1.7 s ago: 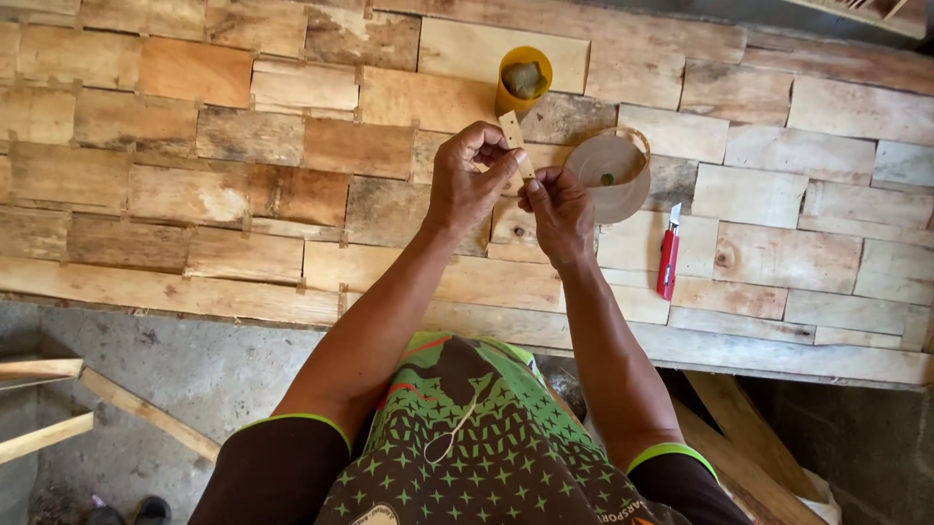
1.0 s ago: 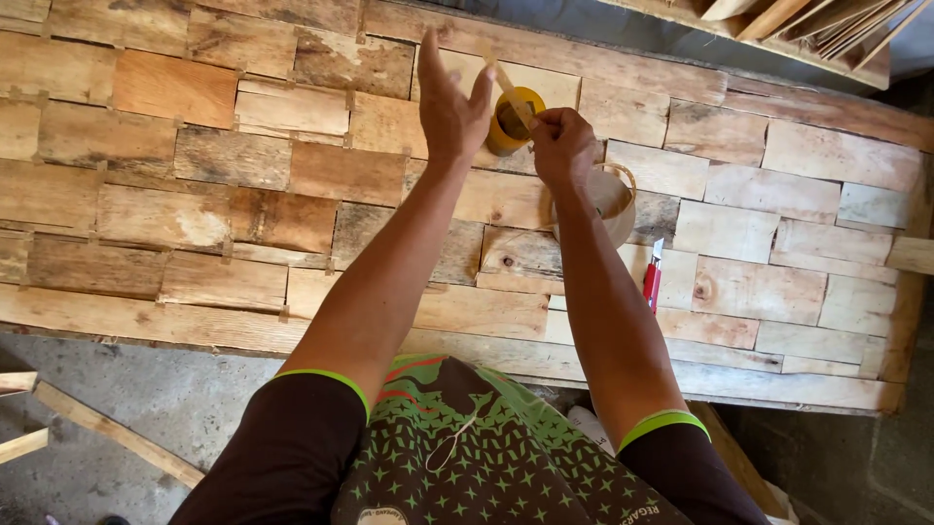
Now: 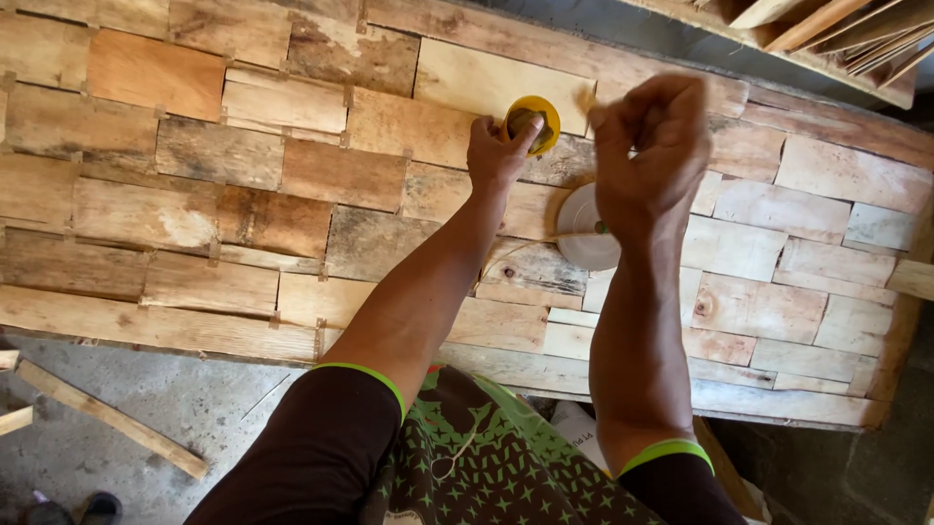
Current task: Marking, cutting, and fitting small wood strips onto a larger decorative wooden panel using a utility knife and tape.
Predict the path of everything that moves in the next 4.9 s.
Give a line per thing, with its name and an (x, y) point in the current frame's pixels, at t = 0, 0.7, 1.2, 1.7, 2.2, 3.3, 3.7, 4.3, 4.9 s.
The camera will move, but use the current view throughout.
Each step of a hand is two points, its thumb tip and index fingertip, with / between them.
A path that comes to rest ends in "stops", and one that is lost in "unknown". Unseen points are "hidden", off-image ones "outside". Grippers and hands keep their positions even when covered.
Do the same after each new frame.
perforated brown paper tape strip: (587, 101) (505, 90) (581, 103) (508, 103) (543, 138) (528, 136) (565, 117) (535, 123) (514, 120)
left hand: (539, 121)/(496, 125) (535, 121)/(499, 122) (521, 111)/(493, 117) (526, 118)/(495, 111) (530, 112)/(495, 119) (523, 116)/(494, 118) (474, 110)/(472, 128) (499, 99)/(503, 113) (495, 107)/(488, 121)
right hand: (591, 108)/(626, 105) (542, 130)/(564, 119) (598, 111)/(628, 102) (536, 130)/(555, 119) (565, 149)/(587, 140) (548, 144)/(565, 137) (587, 126)/(621, 121) (564, 128)/(581, 106) (529, 152)/(548, 105)

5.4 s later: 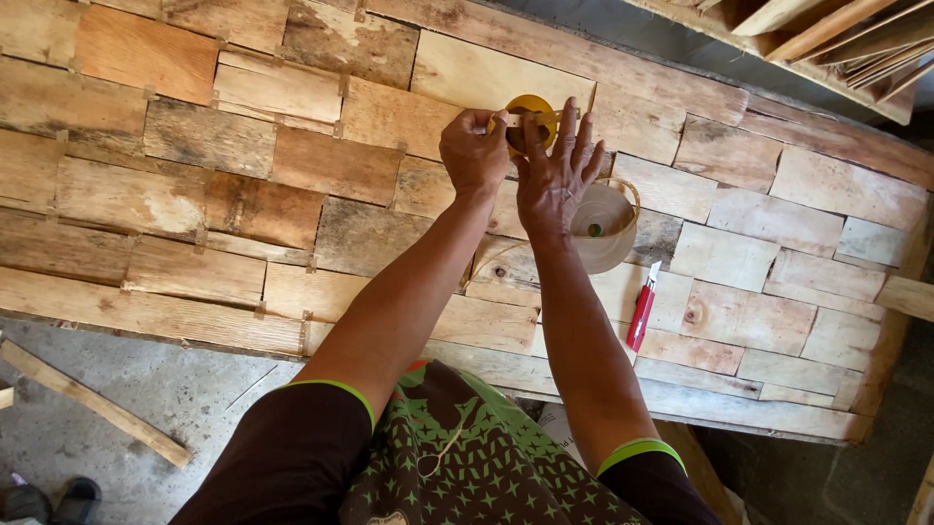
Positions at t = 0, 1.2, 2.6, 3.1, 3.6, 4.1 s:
perforated brown paper tape strip: (514, 120) (518, 114) (534, 98) (520, 112) (471, 99) (326, 254)
left hand: (504, 110)/(499, 124) (501, 100)/(497, 113) (528, 85)/(524, 88) (499, 103)/(494, 115) (441, 90)/(438, 106) (334, 242)/(318, 246)
right hand: (515, 156)/(526, 115) (516, 164)/(548, 87) (519, 131)/(579, 59) (509, 162)/(533, 95) (506, 162)/(530, 97) (426, 212)/(424, 168)

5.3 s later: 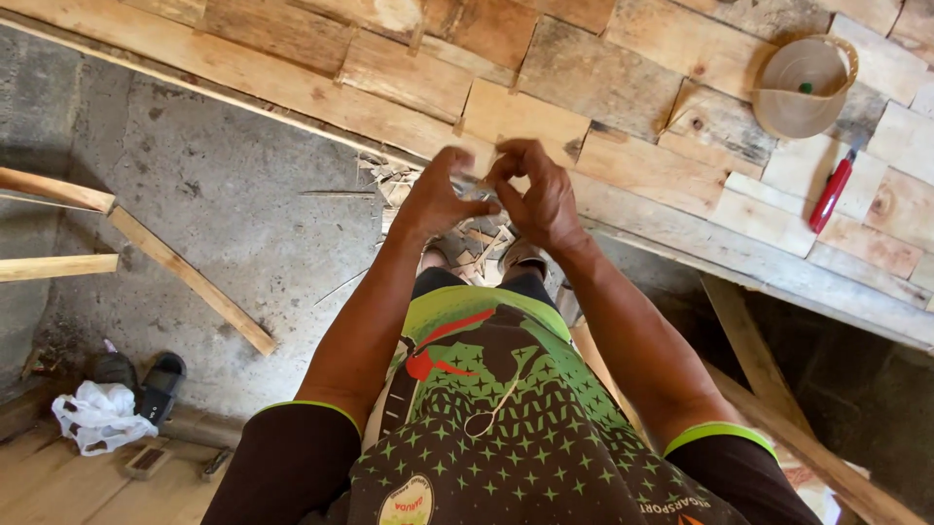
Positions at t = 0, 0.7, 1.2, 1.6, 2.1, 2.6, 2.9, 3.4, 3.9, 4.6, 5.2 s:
perforated brown paper tape strip: (473, 182) (465, 148) (470, 100) (465, 142) (465, 143) (467, 143) (468, 146) (469, 148) (465, 150) (466, 148) (464, 142)
left hand: (498, 210)/(472, 165) (466, 146)/(466, 151) (477, 107)/(475, 118) (476, 89)/(473, 102) (472, 85)/(472, 100) (470, 87)/(472, 101) (472, 88)/(469, 101) (476, 84)/(472, 101) (478, 78)/(466, 112) (479, 86)/(471, 110) (473, 87)/(470, 102)
right hand: (497, 179)/(504, 148) (489, 142)/(492, 96) (483, 98)/(493, 58) (479, 80)/(493, 44) (477, 77)/(492, 43) (481, 75)/(491, 39) (476, 81)/(501, 40) (471, 74)/(502, 36) (471, 76)/(498, 45) (473, 84)/(499, 48) (474, 86)/(496, 34)

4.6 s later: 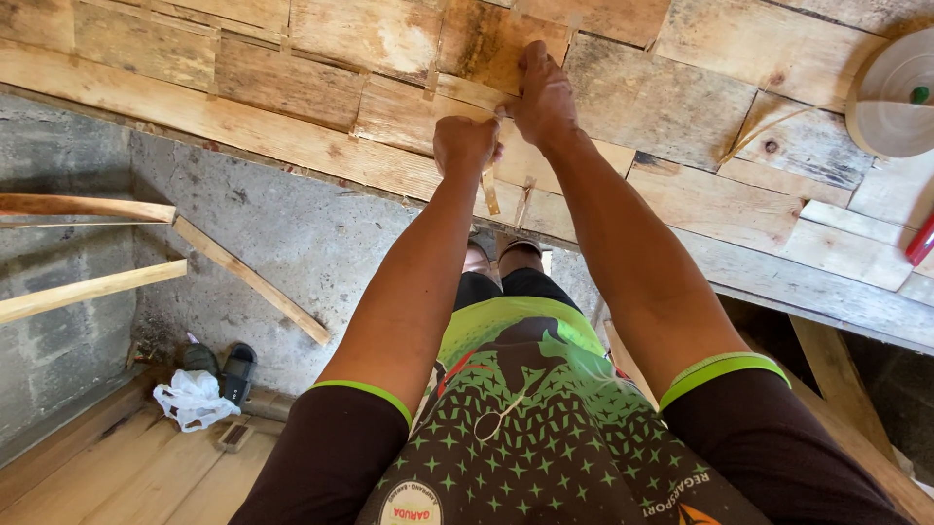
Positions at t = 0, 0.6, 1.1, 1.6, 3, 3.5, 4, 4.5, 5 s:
perforated brown paper tape strip: (489, 178) (486, 170) (485, 165) (486, 163) (482, 164) (483, 168) (482, 162) (476, 165) (475, 165)
red utility knife: (922, 238) (922, 238) (922, 238) (922, 238) outside outside (648, 157) (539, 144) (532, 147)
left hand: (503, 112)/(493, 139) (495, 113)/(493, 127) (491, 114)/(488, 123) (484, 113)/(488, 121) (481, 111)/(481, 122) (484, 112)/(484, 123) (484, 117)/(485, 121) (476, 117)/(479, 121) (476, 115)/(477, 118)
right hand: (496, 109)/(524, 69) (498, 109)/(520, 54) (494, 111)/(513, 60) (519, 115)/(512, 65) (870, 233)/outside (902, 235)/outside (661, 177)/(647, 157) (540, 162)/(550, 131) (537, 167)/(543, 139)

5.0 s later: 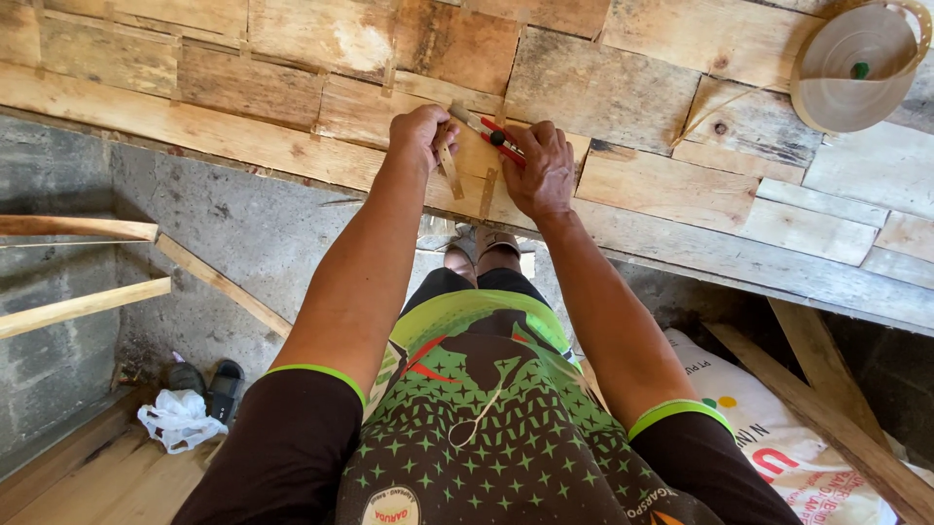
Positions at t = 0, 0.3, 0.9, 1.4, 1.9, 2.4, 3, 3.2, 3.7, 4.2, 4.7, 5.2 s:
perforated brown paper tape strip: (448, 162) (449, 159) (449, 163) (381, 196) (342, 240) (410, 226) (432, 214) (412, 211) (325, 167) (315, 134) (318, 161) (315, 159)
red utility knife: (495, 136) (495, 134) (522, 124) (589, 98) stops
left hand: (446, 112)/(447, 115) (446, 112)/(447, 114) (438, 107)/(439, 114) (335, 181)/(342, 181) (311, 237)/(319, 241) (406, 225)/(408, 224) (437, 217)/(437, 215) (413, 207)/(415, 206) (331, 163)/(335, 167) (313, 136)/(315, 144) (316, 117)/(316, 125) (317, 121)/(319, 125)
right hand: (504, 158)/(508, 129) (503, 157)/(509, 130) (526, 147)/(531, 119) (495, 145)/(494, 106) (453, 155)/(449, 107) (454, 205)/(447, 185) (441, 209)/(436, 183) (419, 206)/(411, 176) (324, 158)/(311, 128) (326, 136)/(310, 101) (319, 126)/(316, 108) (306, 116)/(302, 109)

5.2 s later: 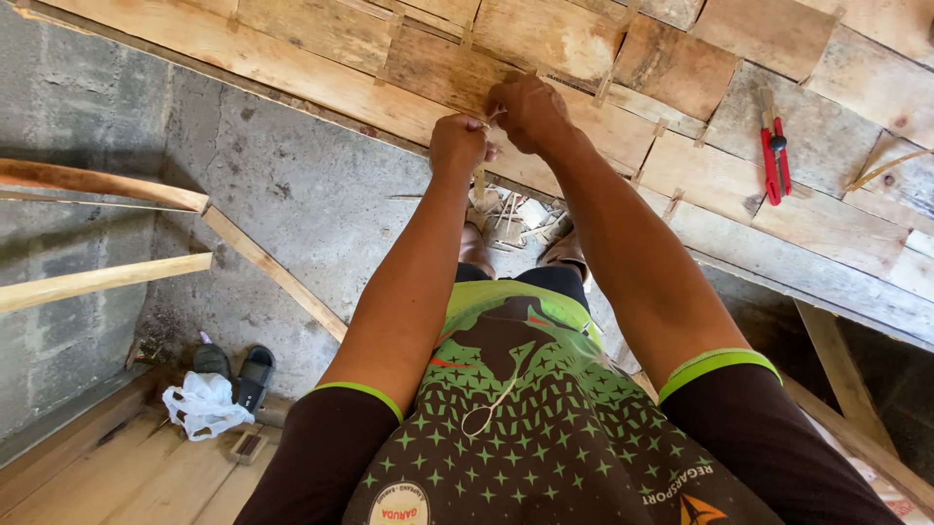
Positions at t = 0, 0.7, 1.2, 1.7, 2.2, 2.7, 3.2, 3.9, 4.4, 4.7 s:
perforated brown paper tape strip: (482, 163) (471, 164) (463, 163) (461, 163) (461, 162) (460, 163) stops
left hand: (487, 125)/(487, 129) (475, 116)/(471, 126) (472, 118)/(466, 129) (469, 119)/(466, 130) (477, 112)/(465, 133) (478, 117)/(466, 135) (472, 119)/(463, 136) (467, 119)/(460, 131) (461, 125)/(458, 130) (461, 124)/(456, 132)
right hand: (494, 121)/(492, 113) (485, 108)/(484, 104) (482, 105)/(481, 101) (491, 78)/(492, 70) (473, 97)/(495, 75) (474, 109)/(497, 74) (464, 114)/(489, 75) (511, 104)/(509, 77) (743, 187)/(785, 164) (754, 177)/(787, 157)

